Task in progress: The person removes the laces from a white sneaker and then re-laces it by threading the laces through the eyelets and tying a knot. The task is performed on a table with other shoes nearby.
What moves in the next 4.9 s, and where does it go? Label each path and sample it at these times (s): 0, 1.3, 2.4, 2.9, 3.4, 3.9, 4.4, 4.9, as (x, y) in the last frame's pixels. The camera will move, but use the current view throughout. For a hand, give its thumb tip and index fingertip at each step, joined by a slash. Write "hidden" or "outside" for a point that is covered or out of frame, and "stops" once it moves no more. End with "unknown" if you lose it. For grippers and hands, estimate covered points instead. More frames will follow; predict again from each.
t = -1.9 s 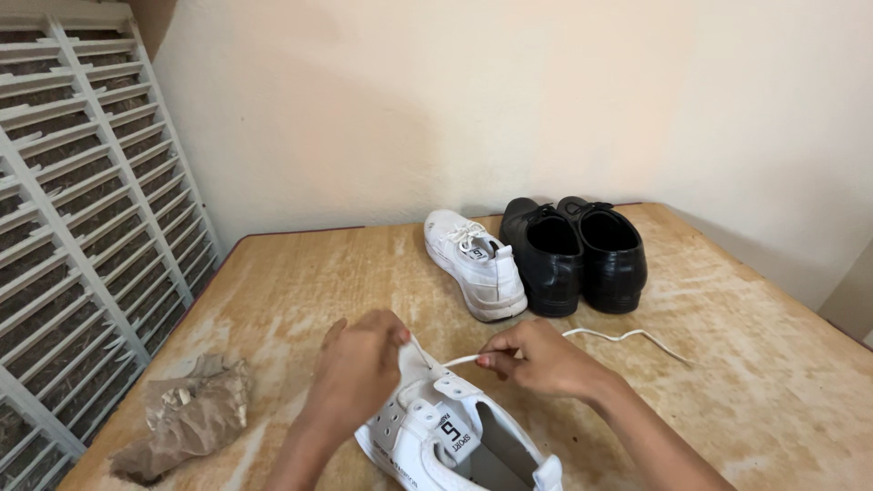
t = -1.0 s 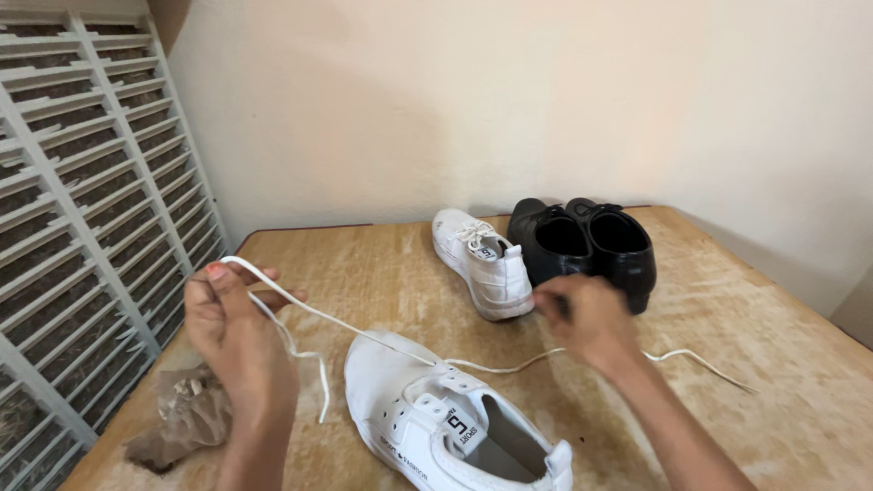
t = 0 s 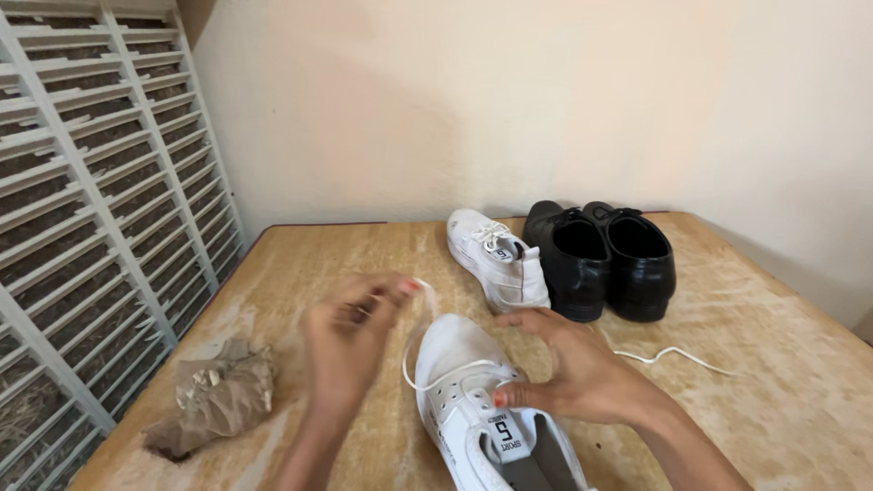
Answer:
white shoelace: (488, 363) (462, 335) (467, 353) (468, 339) (459, 358) (458, 380) (460, 388) (574, 366)
left hand: (405, 288)/(407, 277) (462, 334)/(462, 272) (470, 346)/(460, 282) (460, 347)/(471, 337) (423, 385)/(420, 373) (433, 412)/(417, 383) (432, 412)/(422, 384) (434, 411)/(424, 386)
right hand: (489, 402)/(497, 319) (482, 349)/(473, 328) (480, 363)/(462, 328) (481, 347)/(479, 336) (473, 361)/(465, 351) (480, 379)/(464, 376) (474, 391)/(464, 382) (472, 394)/(464, 385)

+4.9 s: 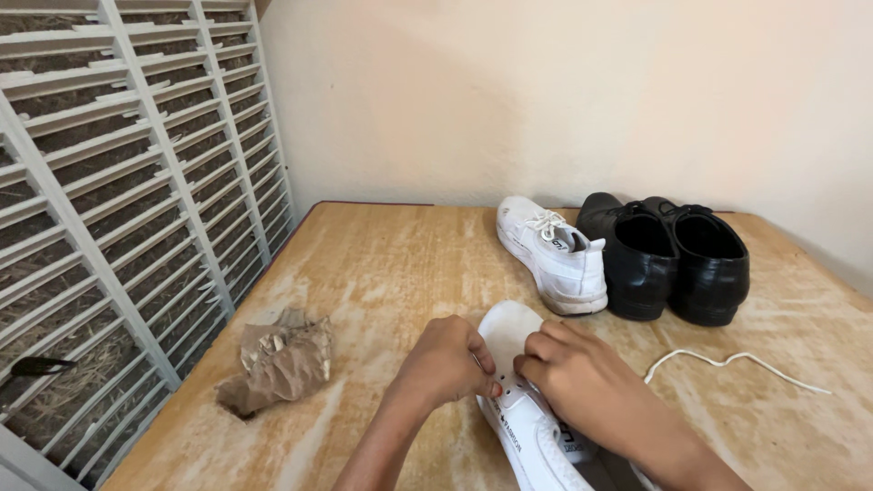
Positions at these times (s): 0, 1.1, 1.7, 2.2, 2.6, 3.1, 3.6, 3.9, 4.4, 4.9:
white sneaker: (543, 416) (552, 418) (556, 414) (557, 413) (568, 411) (568, 403) (568, 403) (574, 404) (572, 402) (594, 402)
white shoelace: (652, 370) (573, 330) (581, 328) (517, 366) (544, 341) (555, 346) (557, 343) (559, 343) (551, 349) (566, 343)
left hand: (494, 399)/(483, 373) (494, 398)/(484, 373) (511, 385)/(503, 363) (513, 385)/(507, 366) (511, 368)/(506, 364) (449, 326)/(447, 333) (514, 354)/(510, 349) (526, 381)/(507, 363) (465, 318)/(471, 314) (418, 279)/(402, 251)
right hand: (537, 386)/(528, 377) (534, 380)/(523, 373) (538, 367)/(528, 361) (533, 366)/(526, 363) (550, 348)/(535, 332) (604, 327)/(593, 327) (613, 348)/(597, 332) (605, 332)/(594, 324) (579, 385)/(573, 329) (632, 321)/(627, 313)

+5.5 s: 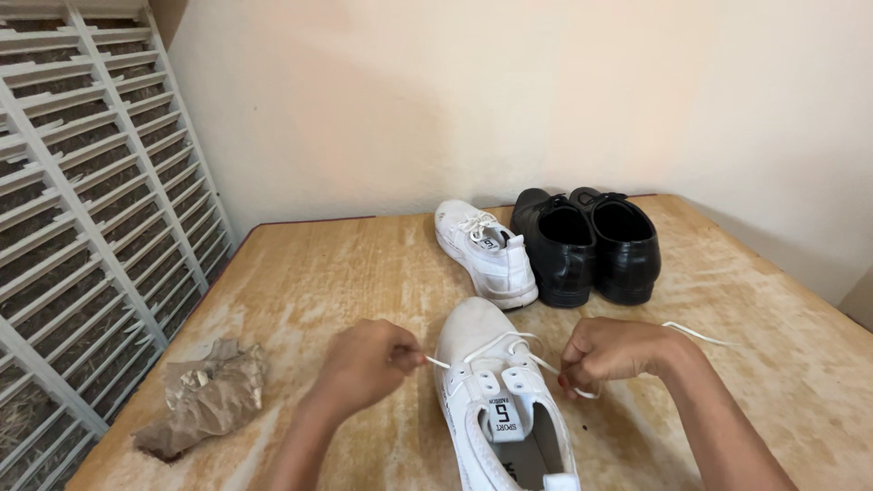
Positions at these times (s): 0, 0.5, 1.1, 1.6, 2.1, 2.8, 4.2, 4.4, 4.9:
white sneaker: (499, 398) (499, 398) (499, 398) (499, 398) (499, 398) (513, 400) (521, 387) (526, 389) (501, 403)
white shoelace: (502, 338) (499, 353) (507, 353) (507, 359) (507, 357) (506, 359) (499, 341) (505, 340) (482, 360)
left hand: (419, 360)/(415, 356) (250, 332)/(249, 337) (455, 366)/(457, 356) (423, 361)/(437, 360) (431, 322)/(442, 320) (465, 372)/(456, 375) (437, 344)/(433, 351) (458, 347)/(445, 340) (443, 354)/(447, 358)
right hand: (576, 386)/(577, 395) (631, 365)/(647, 366) (553, 355)/(548, 351) (578, 360)/(569, 361) (530, 351)/(532, 324) (547, 428)/(493, 344) (557, 391)/(511, 310) (543, 352)/(520, 315) (545, 379)/(515, 359)

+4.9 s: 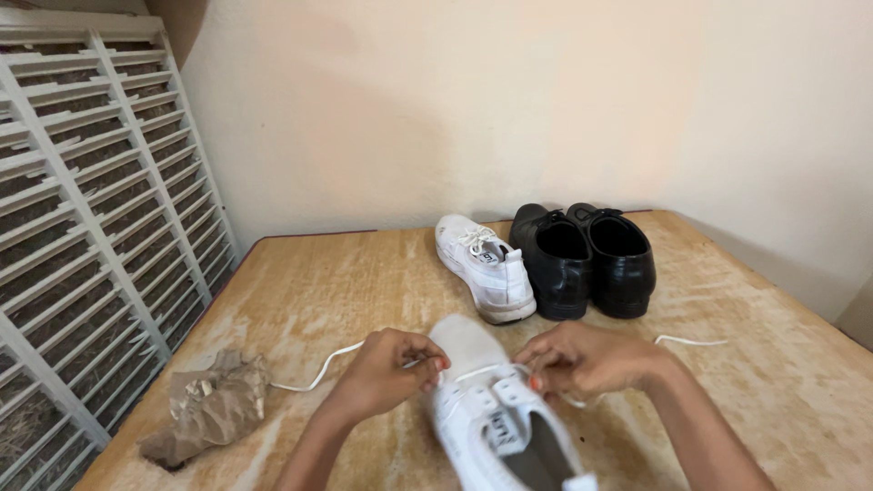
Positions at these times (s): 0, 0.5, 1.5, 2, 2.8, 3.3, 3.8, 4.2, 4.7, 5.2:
white sneaker: (495, 413) (479, 398) stops
white shoelace: (477, 371) (477, 355) (482, 354) (487, 353) (487, 353) (481, 351) (482, 349) stops
left hand: (439, 364)/(443, 369) (394, 338)/(400, 338) (494, 392)/(477, 347) (472, 406)/(478, 348) (476, 389)/(455, 342) (384, 329)/(387, 329) (342, 287)/(330, 270) (450, 329)/(487, 366) (440, 321)/(445, 285) (459, 334)/(458, 298)
right hand: (538, 389)/(510, 370) (574, 361)/(564, 366) (568, 293)/(568, 287) (542, 354)/(533, 351) (577, 355)/(560, 350) (616, 276)/(625, 266) (646, 253)/(638, 213) (538, 358)/(513, 357) (559, 379)/(528, 388) (584, 337)/(565, 340)

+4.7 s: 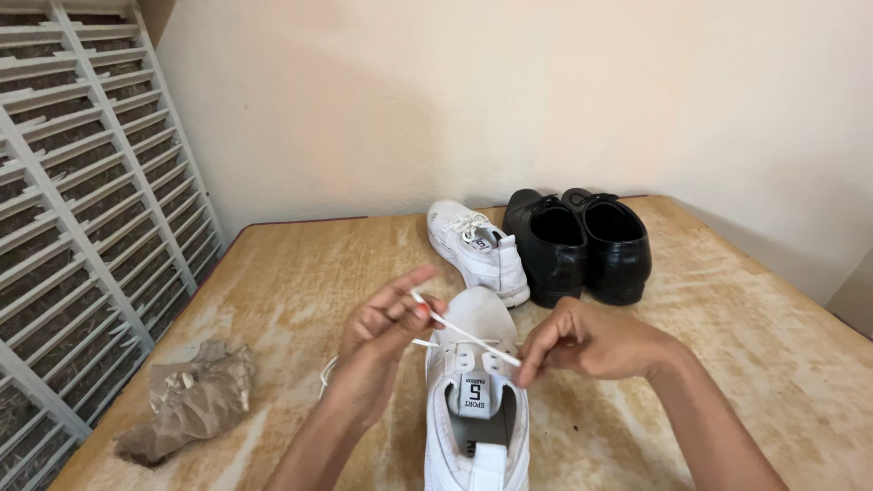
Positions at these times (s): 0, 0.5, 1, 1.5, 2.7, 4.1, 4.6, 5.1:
white sneaker: (475, 390) (475, 390) (475, 390) (473, 389) (462, 394) (457, 401) (449, 417) (446, 422)
white shoelace: (476, 341) (481, 343) (481, 343) (479, 344) (509, 356) (489, 371) (481, 368) (473, 371)
left hand: (430, 313)/(435, 275) (449, 326)/(449, 289) (470, 350)/(466, 296) (448, 428)/(445, 334) (476, 445)/(486, 361) (480, 429)/(477, 373) (473, 401)/(468, 371) (472, 409)/(466, 374)
right hand: (552, 372)/(520, 382) (578, 329)/(558, 331) (498, 352)/(489, 344) (545, 360)/(513, 342) (528, 371)/(514, 367) (516, 389)/(518, 381) (508, 383)/(499, 374) (501, 383)/(493, 373)

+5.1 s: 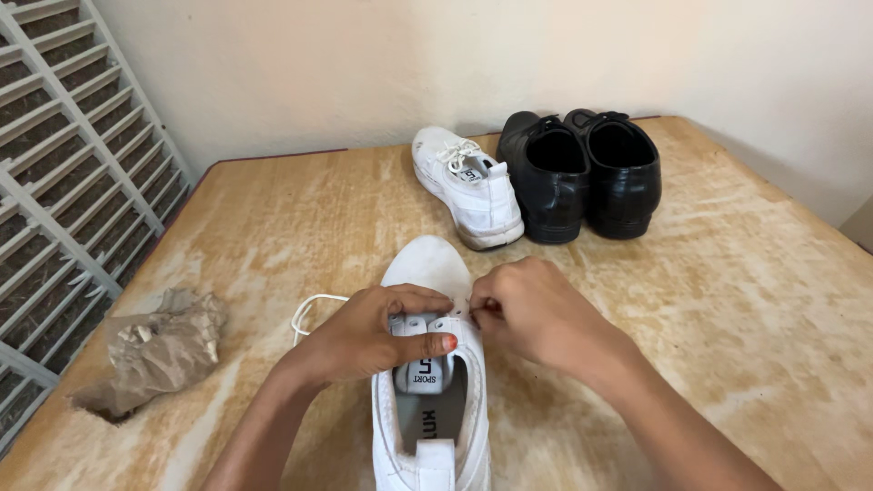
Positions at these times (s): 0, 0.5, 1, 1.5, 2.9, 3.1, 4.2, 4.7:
left hand: (454, 350)/(450, 312) (453, 347)/(453, 322) (455, 348)/(455, 321) (448, 326)/(453, 318) stops
right hand: (488, 320)/(479, 310) (494, 309)/(480, 305) (494, 322)/(483, 314) (493, 317)/(479, 306) (487, 320)/(463, 272) (483, 315)/(464, 271) (492, 322)/(481, 290) (488, 325)/(485, 314)

